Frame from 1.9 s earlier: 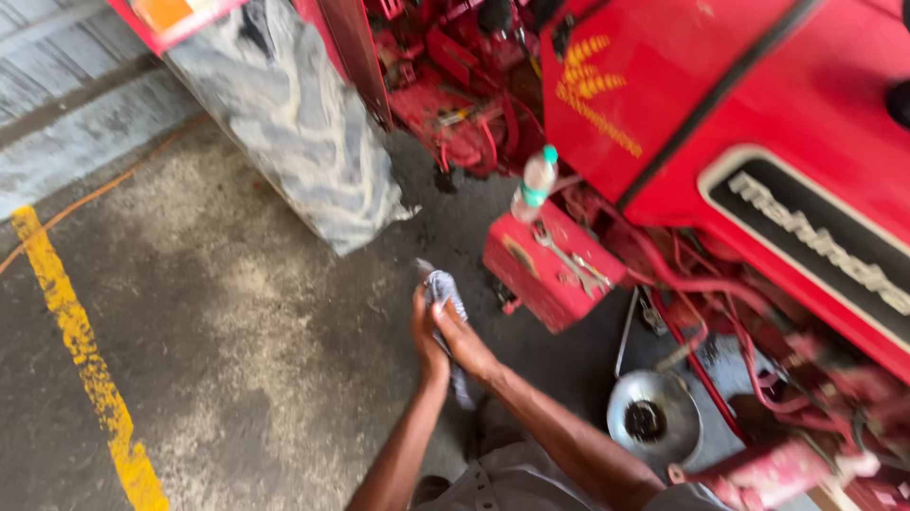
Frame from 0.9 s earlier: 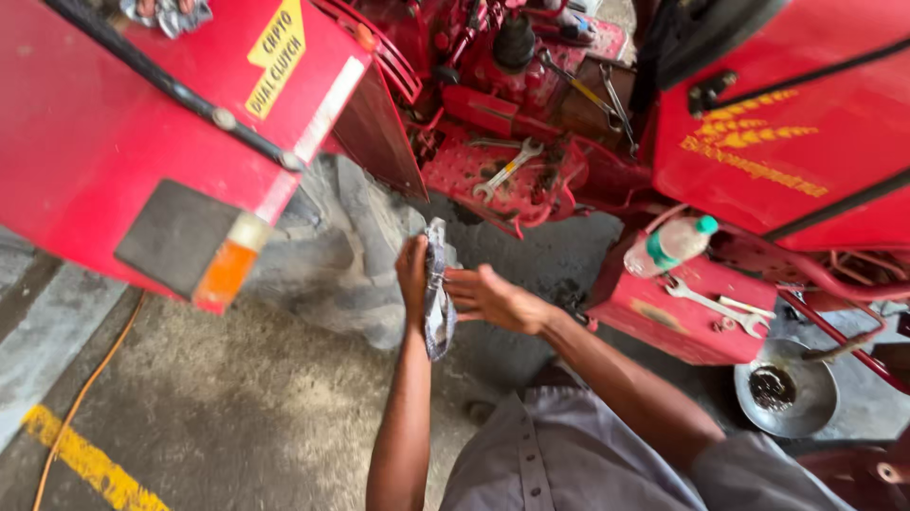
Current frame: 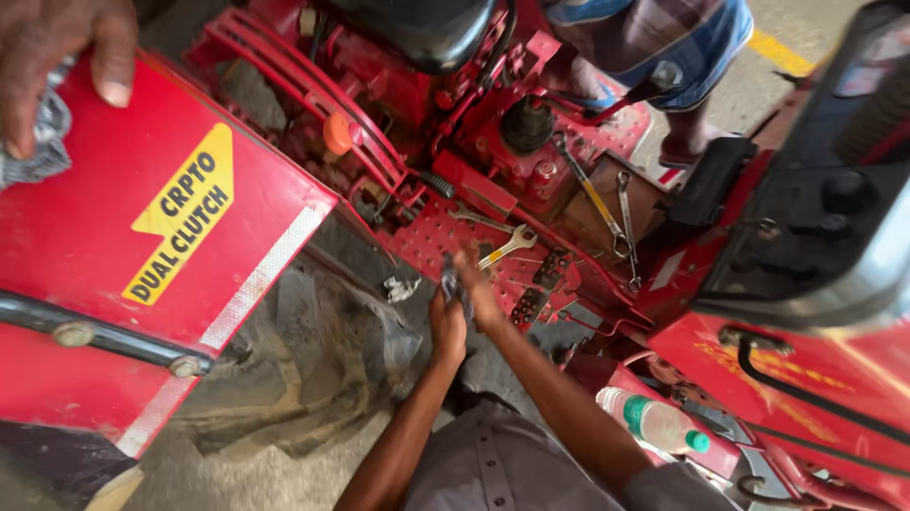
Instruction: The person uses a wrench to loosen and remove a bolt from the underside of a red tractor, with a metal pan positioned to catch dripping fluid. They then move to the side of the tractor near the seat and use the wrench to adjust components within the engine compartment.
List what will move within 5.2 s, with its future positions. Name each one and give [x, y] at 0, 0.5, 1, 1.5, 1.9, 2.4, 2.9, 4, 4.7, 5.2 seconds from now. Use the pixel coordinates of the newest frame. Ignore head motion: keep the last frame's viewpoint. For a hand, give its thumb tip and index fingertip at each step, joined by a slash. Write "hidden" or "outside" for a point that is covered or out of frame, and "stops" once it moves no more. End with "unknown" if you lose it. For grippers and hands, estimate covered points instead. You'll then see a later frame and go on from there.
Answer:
grey patterned rag: [452, 281] [440, 365] [406, 371] outside outside outside hidden hidden outside outside
large open-ended wrench with yellow band: [498, 253] [493, 256] [459, 315] outside outside outside outside hidden hidden outside
left hand: [456, 295]/[460, 282] [423, 351]/[423, 339] [403, 377]/[408, 368] outside outside outside outside outside outside/[905, 508] [896, 507]/[889, 499]
right hand: [458, 268]/[455, 257] [494, 243]/[526, 240] [461, 311]/[464, 291] outside outside outside outside outside outside outside

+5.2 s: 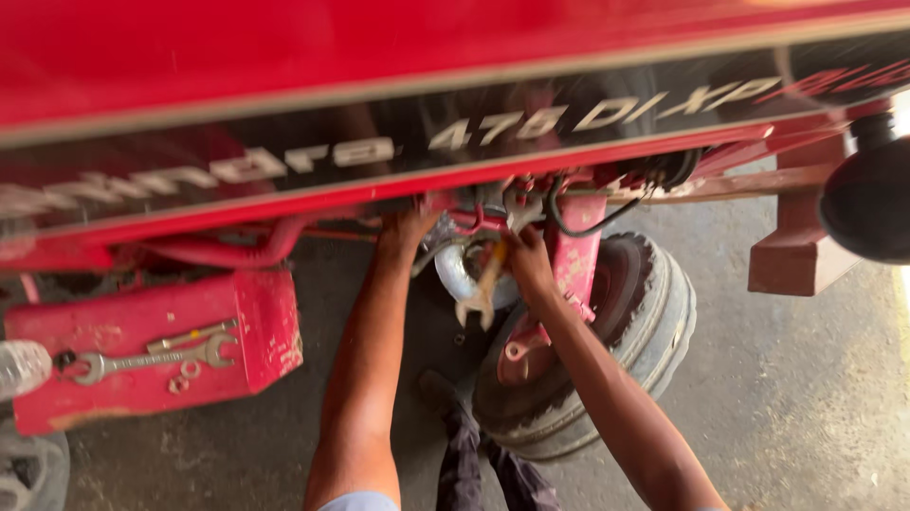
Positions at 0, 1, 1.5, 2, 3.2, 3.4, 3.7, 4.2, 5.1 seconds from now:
large open-ended wrench with yellow band: [496, 258] [511, 265] [519, 268] [470, 211] [586, 230] [575, 246] [498, 237] [565, 208] [575, 244]
left hand: [446, 187]/[432, 186] [445, 188]/[433, 177] [452, 182]/[432, 163] stops
right hand: [503, 229]/[500, 232] [574, 211]/[575, 198] [520, 242]/[518, 240] [489, 195]/[478, 190] [551, 209]/[543, 207] [559, 236]/[553, 223] [507, 211]/[497, 219] [544, 209]/[549, 215] [567, 221]/[561, 229]

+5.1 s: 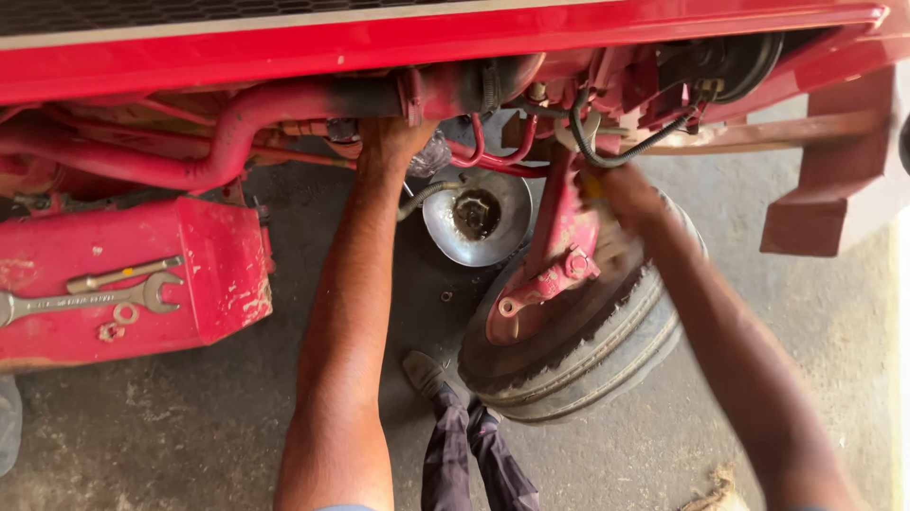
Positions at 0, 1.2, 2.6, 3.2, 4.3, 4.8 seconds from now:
large open-ended wrench with yellow band: [591, 185] [588, 194] [609, 127] [539, 184] [602, 128] [506, 184]
left hand: [446, 88]/[423, 67] [447, 93]/[424, 71] [451, 97]/[432, 69] [453, 90]/[430, 73] [435, 117]/[419, 81] [433, 107]/[420, 82]
right hand: [584, 156]/[576, 166] [583, 166]/[576, 175] [579, 128]/[578, 128] [544, 138]/[537, 143] [595, 132]/[589, 125] [513, 147]/[510, 154]

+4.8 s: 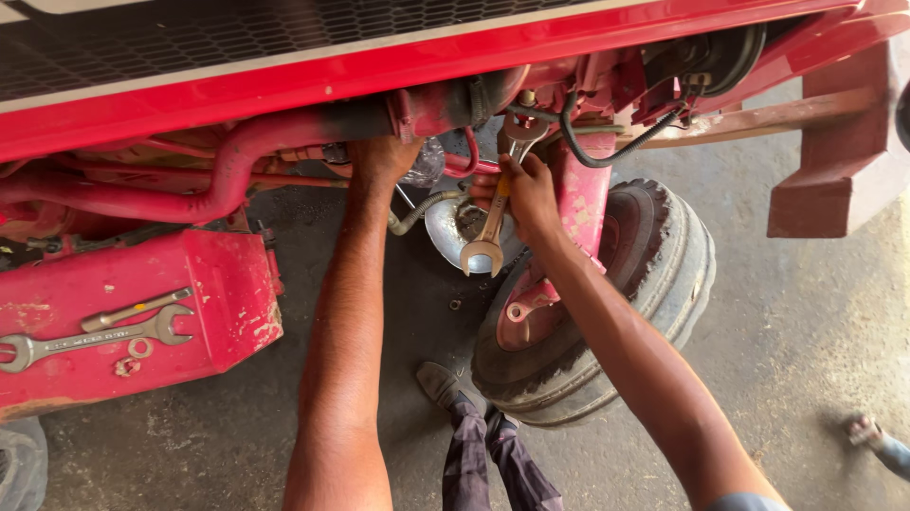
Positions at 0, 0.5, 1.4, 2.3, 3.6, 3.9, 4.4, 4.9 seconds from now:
large open-ended wrench with yellow band: [502, 192] [606, 166] [566, 204] [556, 264] [519, 203] [595, 138] [498, 201] [597, 162]
left hand: [424, 122]/[409, 99] [435, 123]/[408, 91] [433, 123]/[412, 98] [444, 123]/[411, 91] [448, 121]/[408, 83] [445, 126]/[409, 90] [451, 120]/[411, 88] [453, 118]/[411, 85]
right hand: [506, 155]/[504, 161] [573, 156]/[565, 145] [559, 183]/[549, 191] [558, 254]/[538, 250] [520, 140]/[512, 152] [580, 165]/[564, 133] [517, 148]/[509, 153] [565, 156]/[555, 152]

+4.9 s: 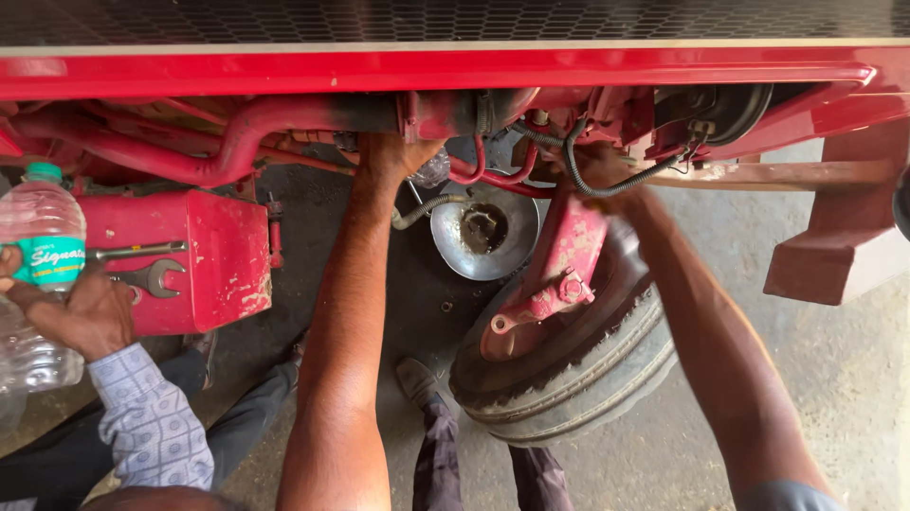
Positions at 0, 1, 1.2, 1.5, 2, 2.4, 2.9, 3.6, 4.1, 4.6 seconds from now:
large open-ended wrench with yellow band: [597, 192] [460, 174] [465, 178] [621, 154] [602, 208] [489, 206] [556, 224] [537, 235] [461, 181] [607, 195]
left hand: [462, 125]/[426, 88] [462, 126]/[424, 87] [462, 129]/[427, 90] [464, 127]/[427, 98] [462, 122]/[428, 98] [457, 122]/[428, 108] [450, 136]/[426, 116] [453, 132]/[426, 108] [448, 142]/[422, 115] [446, 141]/[427, 122]
right hand: [568, 181]/[559, 175] [496, 152]/[482, 147] [504, 152]/[493, 154] [587, 164]/[588, 142] [596, 211]/[584, 206] [501, 182]/[489, 181] [539, 193]/[540, 171] [548, 205]/[535, 210] [488, 153]/[476, 154] [567, 186]/[555, 174]

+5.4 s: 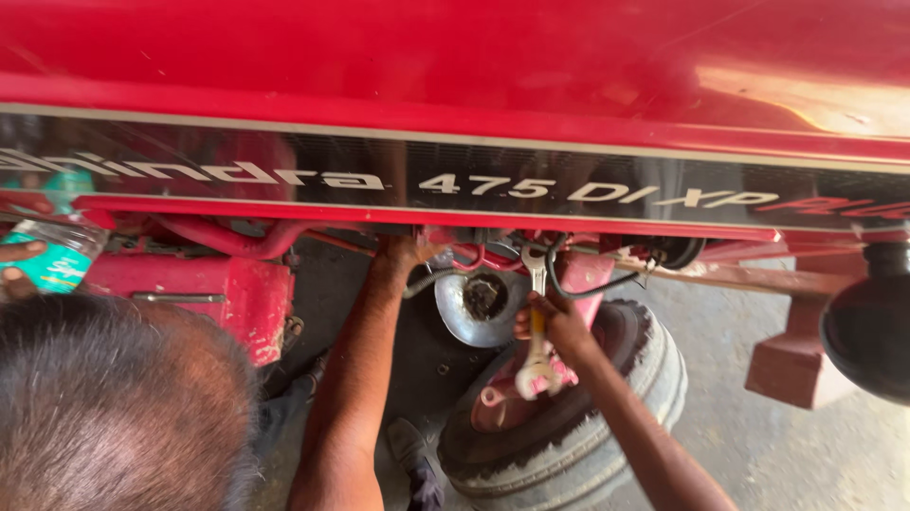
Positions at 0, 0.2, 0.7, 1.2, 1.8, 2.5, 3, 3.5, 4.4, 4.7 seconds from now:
large open-ended wrench with yellow band: [537, 321] [500, 303] [456, 259] [585, 284] [536, 324] [468, 256] [484, 269] [589, 264] [481, 285] [462, 256]
left hand: [460, 237]/[438, 217] [461, 234]/[442, 214] [456, 230]/[438, 206] [455, 236]/[434, 212] [460, 232]/[437, 210] [454, 233]/[438, 208] [454, 234]/[432, 191] [467, 228]/[440, 187] [459, 224]/[442, 206] [457, 224]/[442, 205]
right hand: [541, 294]/[531, 300] [508, 276]/[503, 278] [484, 242]/[478, 239] [547, 280]/[541, 255] [547, 302]/[535, 304] [486, 244]/[476, 236] [487, 272]/[487, 266] [578, 260]/[579, 249] [492, 265]/[484, 265] [481, 241]/[469, 239]

